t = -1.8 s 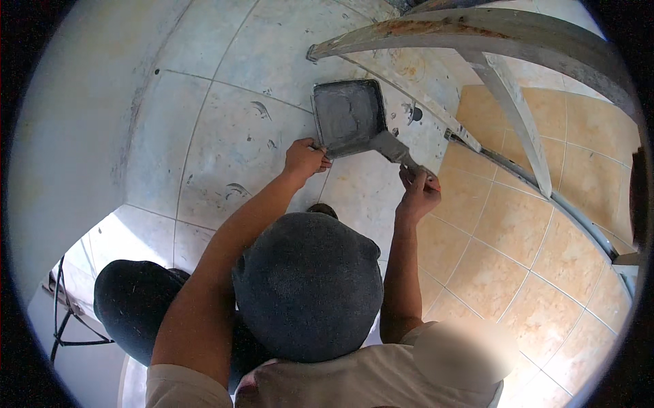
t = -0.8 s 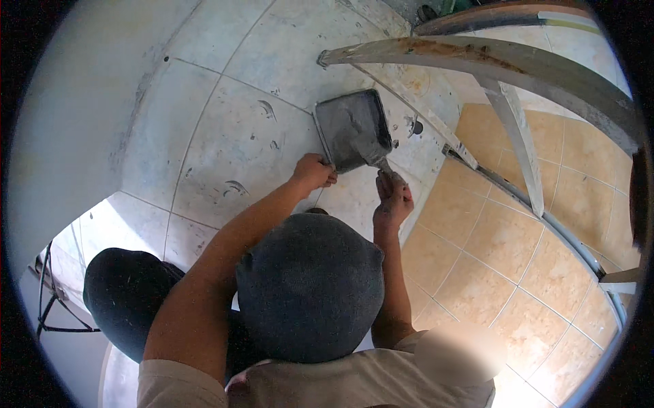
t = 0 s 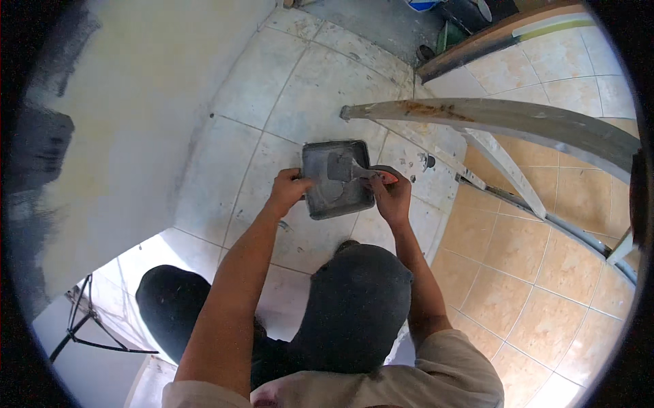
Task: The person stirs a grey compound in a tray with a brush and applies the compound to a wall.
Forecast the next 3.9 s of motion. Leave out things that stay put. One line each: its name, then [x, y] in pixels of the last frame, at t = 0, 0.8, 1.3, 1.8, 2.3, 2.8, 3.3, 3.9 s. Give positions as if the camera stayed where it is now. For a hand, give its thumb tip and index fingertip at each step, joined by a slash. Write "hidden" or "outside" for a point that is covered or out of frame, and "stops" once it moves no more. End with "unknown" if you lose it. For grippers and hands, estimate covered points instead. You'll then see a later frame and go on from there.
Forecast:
black square paint tray: [337, 178] [278, 74] outside outside outside outside outside outside
paintbrush with orange-tipped handle: [360, 171] [367, 10] hidden hidden hidden hidden outside outside
left hand: [310, 180]/[309, 180] [222, 109]/[241, 93] outside outside outside outside outside outside
right hand: [376, 175]/[373, 172] outside/[391, 8] unknown

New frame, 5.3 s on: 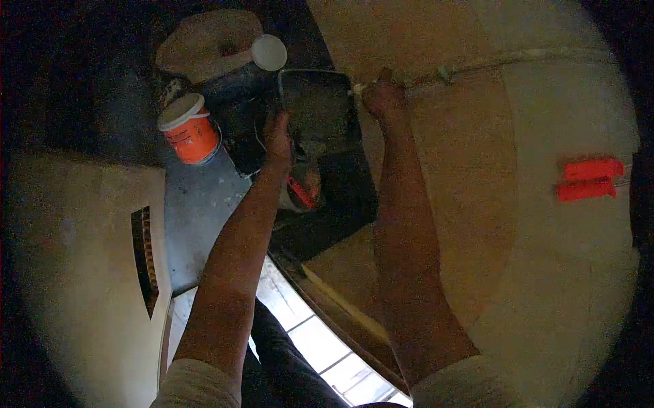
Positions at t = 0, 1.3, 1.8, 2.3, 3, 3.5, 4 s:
black square paint tray: [318, 112] [301, 105] [312, 122] [244, 147] [215, 200] [218, 208] [226, 207]
paintbrush with orange-tipped handle: hidden [298, 160] [306, 176] [238, 217] [247, 193] [253, 225] [232, 222]
left hand: [286, 114]/[289, 107] [267, 107]/[259, 103] [275, 124]/[273, 115] [207, 161]/[210, 144] [174, 226]/[184, 201] [177, 233]/[187, 212] [183, 229]/[189, 201]
right hand: [370, 88]/[386, 75] [344, 70]/[372, 66] [373, 63]/[391, 80] [250, 243]/[259, 212] [250, 218]/[250, 203] [242, 239]/[241, 222] [229, 239]/[230, 227]

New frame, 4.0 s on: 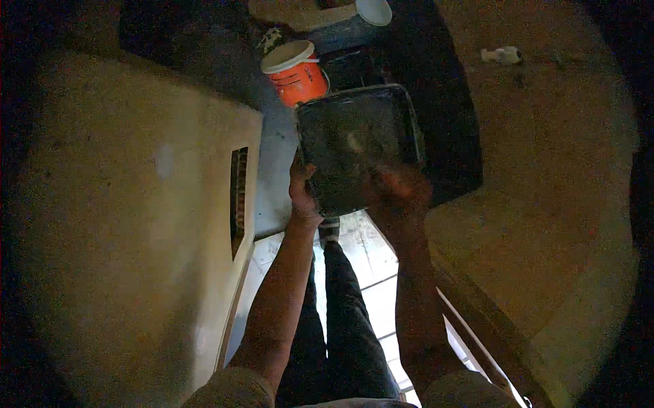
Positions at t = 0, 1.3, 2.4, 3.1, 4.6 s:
black square paint tray: [359, 149] [358, 138] [379, 141] [372, 145] [385, 135]
paintbrush with orange-tipped handle: [374, 163] [371, 168] [387, 175] [383, 175] [425, 132]
left hand: [309, 166]/[315, 139] [307, 154]/[310, 125] [328, 158]/[333, 131] [322, 155]/[325, 132] [340, 143]/[341, 120]
right hand: [367, 180]/[372, 167] [367, 176]/[374, 164] [382, 174]/[387, 166] [384, 175]/[389, 166] [407, 144]/[415, 136]

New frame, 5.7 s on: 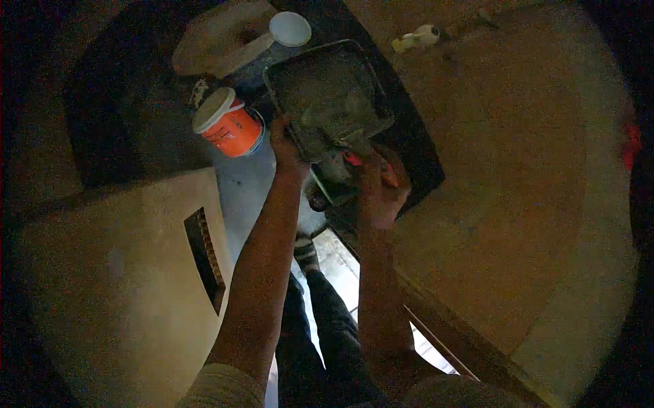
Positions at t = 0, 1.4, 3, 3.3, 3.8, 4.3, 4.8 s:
black square paint tray: [328, 100] [350, 78] [355, 78] [357, 76] [352, 78] [343, 89] [293, 162]
paintbrush with orange-tipped handle: [366, 151] [374, 127] [379, 128] [380, 127] [376, 127] [368, 142] [338, 257]
left hand: [280, 118]/[294, 105] [310, 76]/[327, 71] [312, 77]/[329, 74] [315, 75]/[329, 71] [312, 76]/[329, 73] [298, 93]/[315, 87] [238, 198]/[245, 167]
right hand: [387, 160]/[378, 151] [399, 39]/[411, 35] [407, 37]/[420, 28] [408, 36]/[419, 23] [397, 51]/[411, 28] [390, 50]/[427, 33] [355, 280]/[364, 240]

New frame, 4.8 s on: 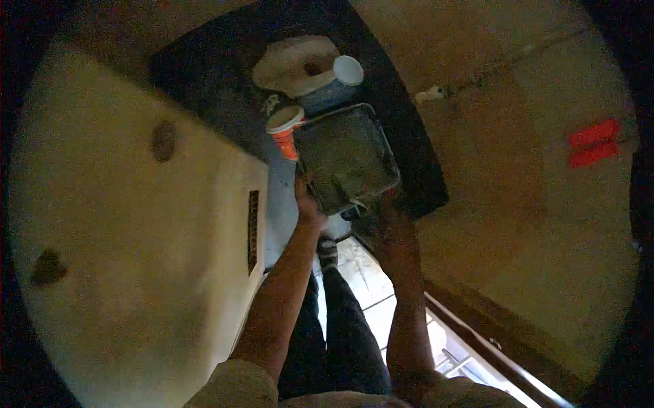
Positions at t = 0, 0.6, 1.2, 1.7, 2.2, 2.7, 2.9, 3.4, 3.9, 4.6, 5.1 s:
black square paint tray: [346, 158] [290, 284] [285, 391] outside outside outside outside outside outside outside outside
paintbrush with orange-tipped handle: [366, 211] [340, 351] outside outside outside outside outside outside outside outside outside
left hand: [310, 171]/[314, 156] [240, 316]/[262, 286] outside/[260, 382] outside outside outside outside outside outside outside outside
right hand: [374, 230]/[382, 201] [360, 363]/[347, 350] outside outside outside outside outside outside outside outside outside

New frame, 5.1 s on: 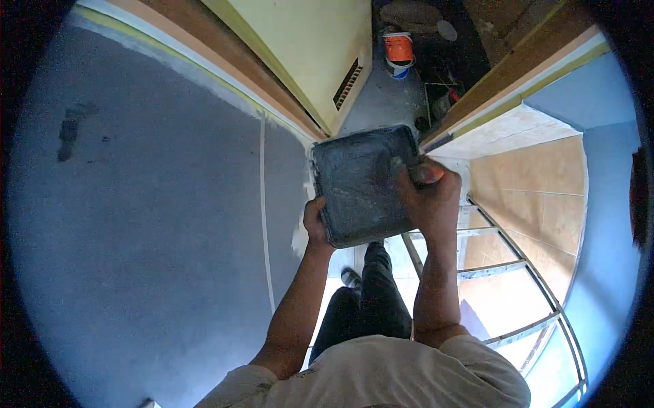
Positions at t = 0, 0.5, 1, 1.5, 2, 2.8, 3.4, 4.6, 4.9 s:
black square paint tray: [368, 186] [378, 185] [351, 202] [353, 200] [345, 211] [357, 235] stops
paintbrush with orange-tipped handle: [411, 171] [379, 181] [386, 216] [368, 208] [344, 227] [350, 241] [352, 236] [357, 241] [355, 244]
left hand: [317, 197]/[342, 181] [333, 197]/[352, 185] [321, 214]/[335, 200] [324, 209]/[337, 195] [321, 218]/[333, 207] [332, 236]/[344, 230] stops
right hand: [398, 174]/[404, 169] [372, 184]/[377, 180] [378, 213]/[380, 213] [363, 212]/[366, 211] [342, 227]/[348, 224] [346, 243]/[350, 241] [351, 241]/[354, 238] [355, 242]/[359, 241] [353, 244]/[357, 242]

